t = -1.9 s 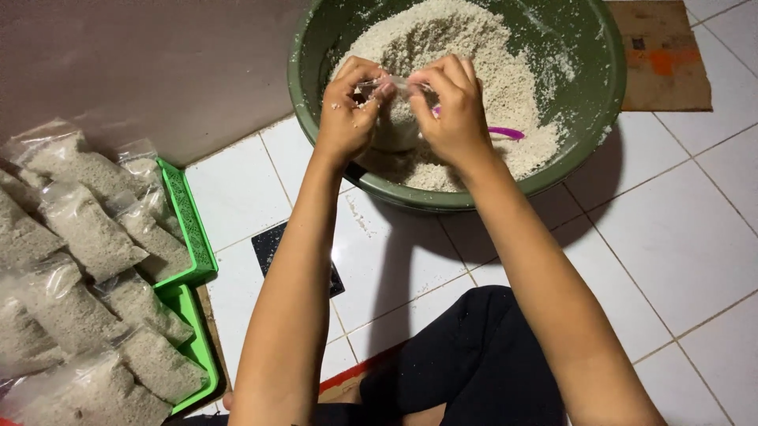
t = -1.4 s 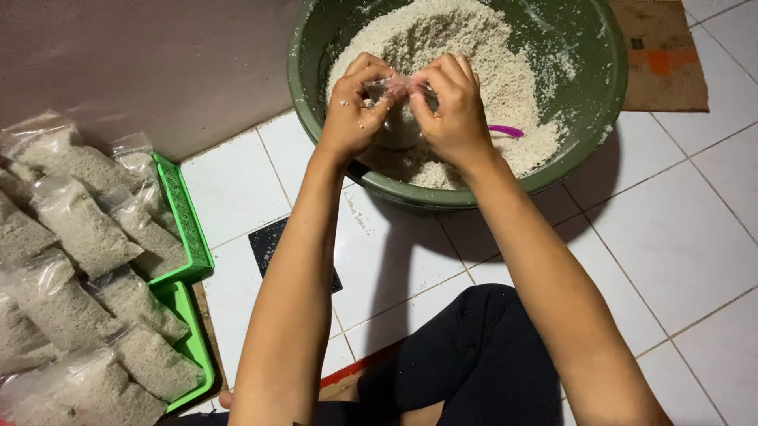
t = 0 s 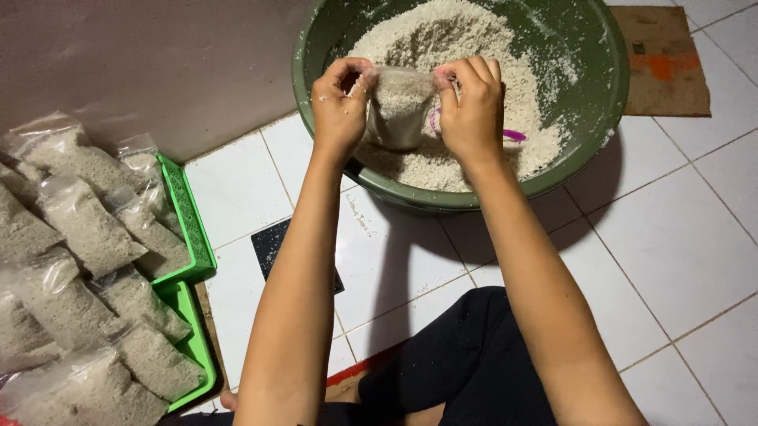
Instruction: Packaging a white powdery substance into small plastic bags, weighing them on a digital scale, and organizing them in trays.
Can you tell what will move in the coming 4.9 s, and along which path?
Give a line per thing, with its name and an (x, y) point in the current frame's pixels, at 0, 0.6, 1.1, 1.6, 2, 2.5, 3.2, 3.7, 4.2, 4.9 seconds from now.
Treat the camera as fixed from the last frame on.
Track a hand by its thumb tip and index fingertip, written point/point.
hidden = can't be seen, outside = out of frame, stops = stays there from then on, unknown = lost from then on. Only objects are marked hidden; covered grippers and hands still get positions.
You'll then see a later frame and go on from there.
clear plastic bag of white powder: (399, 109) (394, 102) (359, 109) (264, 242) (270, 260) (279, 262) (280, 260) (279, 257) (279, 257) (241, 271)
left hand: (379, 70)/(375, 70) (354, 71)/(354, 65) (313, 92)/(316, 76) (215, 242)/(207, 235) (233, 264)/(228, 261) (248, 269)/(242, 260) (258, 270)/(234, 253) (256, 275)/(226, 254) (248, 284)/(234, 272) (267, 281)/(196, 280)
right hand: (443, 74)/(438, 76) (446, 69)/(443, 72) (413, 85)/(417, 83) (275, 222)/(282, 222) (283, 243)/(279, 242) (288, 247)/(287, 244) (287, 249)/(281, 227) (296, 250)/(293, 225) (296, 249)/(289, 235) (235, 261)/(229, 260)

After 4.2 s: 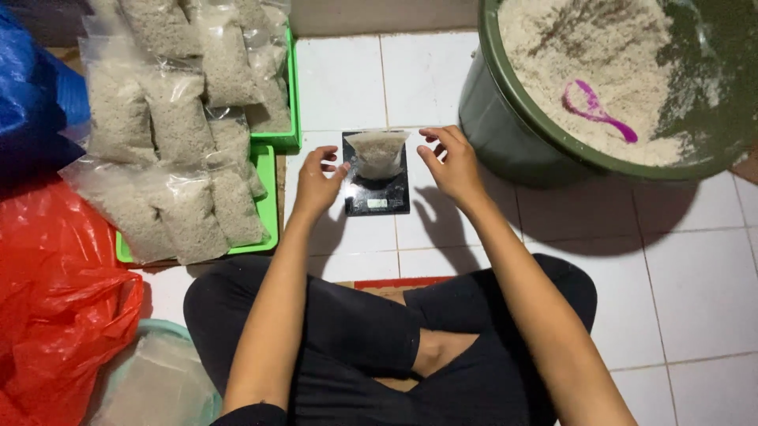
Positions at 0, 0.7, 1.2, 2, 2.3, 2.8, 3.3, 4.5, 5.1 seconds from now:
clear plastic bag of white powder: (378, 155) (358, 149) (279, 130) outside outside outside outside stops
left hand: (348, 167)/(335, 151) (381, 168)/(312, 139) (317, 143)/(226, 123) outside outside outside outside (124, 336)/(118, 333) (158, 389)/(91, 373)
right hand: (418, 149)/(418, 132) (371, 132)/(367, 128) (300, 120)/(302, 105) (437, 195)/(434, 198) (435, 191)/(430, 196) (431, 193)/(425, 197) (429, 192)/(425, 197) (423, 209)/(421, 210) (419, 212)/(419, 215)

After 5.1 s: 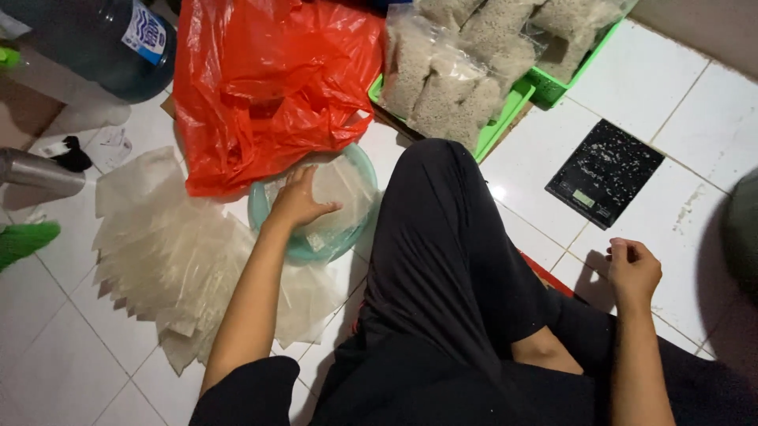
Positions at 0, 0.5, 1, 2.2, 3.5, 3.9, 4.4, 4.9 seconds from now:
clear plastic zip bag: hidden (334, 211) (328, 134) outside outside outside outside outside
left hand: (338, 207)/(313, 165) (355, 209)/(328, 154) (329, 134)/(321, 97) outside outside outside outside outside
right hand: (618, 244)/(613, 247) (629, 263)/(632, 260) (652, 300)/(652, 292) (731, 305)/outside outside outside outside outside

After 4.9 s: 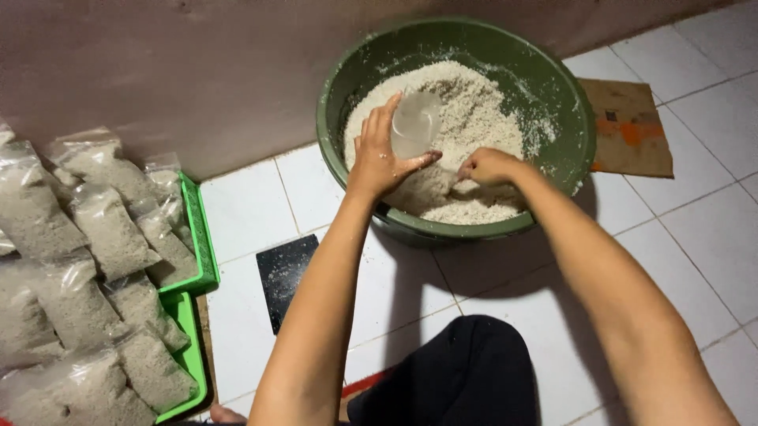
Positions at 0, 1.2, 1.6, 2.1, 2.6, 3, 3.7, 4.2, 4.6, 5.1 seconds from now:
clear plastic zip bag: (415, 128) (438, 134) (440, 129) (440, 132) (443, 132) (448, 135) (444, 138) (446, 133) stops
pink plastic scoop: (462, 181) (442, 127) (495, 108) (453, 164) (473, 164) (515, 97) (462, 116) (499, 153) (467, 172) (472, 168)
left hand: (437, 160)/(402, 91) (445, 151)/(420, 106) (444, 163)/(413, 102) (443, 164)/(413, 104) (453, 167)/(417, 101) (451, 173)/(424, 99) (445, 159)/(417, 96) (448, 166)/(421, 94) (446, 168)/(420, 97) (454, 164)/(425, 97)
right hand: (464, 179)/(463, 187) (466, 118)/(475, 118) (530, 109)/(534, 110) (467, 142)/(466, 156) (492, 159)/(493, 164) (561, 92)/(558, 92) (494, 113)/(501, 103) (514, 151)/(526, 148) (480, 176)/(490, 178) (466, 163)/(468, 164)

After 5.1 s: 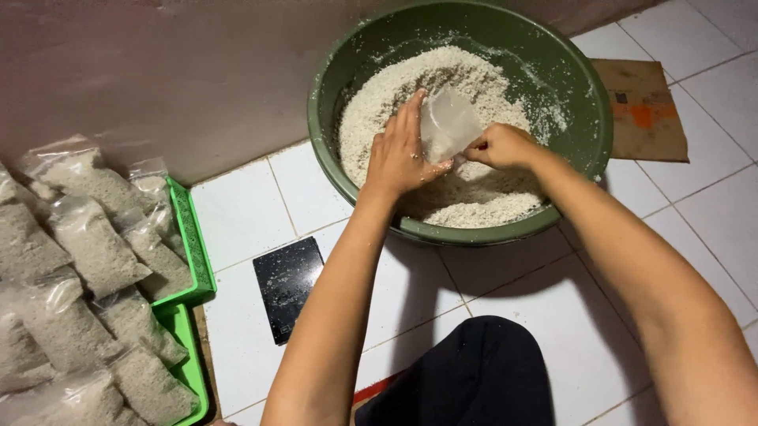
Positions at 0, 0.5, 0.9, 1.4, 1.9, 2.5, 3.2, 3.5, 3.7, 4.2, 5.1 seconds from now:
pink plastic scoop: (474, 161) (518, 109) (467, 110) (457, 112) (502, 194) (473, 185) (523, 95) (456, 121) (448, 121) (445, 122) (517, 167)
right hand: (467, 156)/(469, 157) (559, 106)/(561, 110) (497, 98)/(508, 92) (503, 100)/(502, 95) (522, 179)/(537, 188) (487, 183)/(482, 184) (574, 90)/(573, 92) (483, 110)/(488, 104) (457, 122)/(461, 117) (483, 110)/(490, 117) (542, 164)/(551, 165)

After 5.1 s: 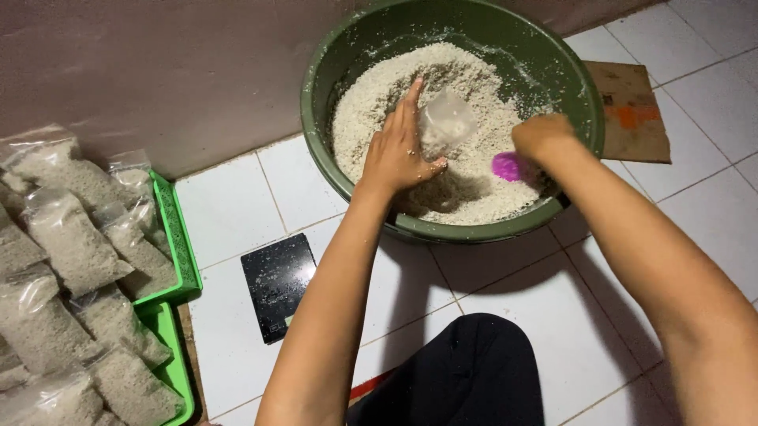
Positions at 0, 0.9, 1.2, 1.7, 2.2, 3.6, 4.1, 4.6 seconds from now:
pink plastic scoop: (510, 166) (500, 144) (511, 87) (436, 117) (443, 108) (470, 173) stops
left hand: (445, 164)/(418, 77) (446, 159)/(420, 78) (439, 164)/(420, 79) (438, 155)/(410, 72) (440, 157)/(407, 73) (418, 114)/(418, 106) (417, 117)/(419, 116) (399, 102)/(403, 105)
right hand: (535, 162)/(543, 164) (533, 135)/(531, 136) (566, 79)/(558, 79) (460, 109)/(461, 101) (486, 87)/(504, 85) (474, 122)/(474, 117) (468, 128)/(468, 128) (483, 110)/(482, 114)

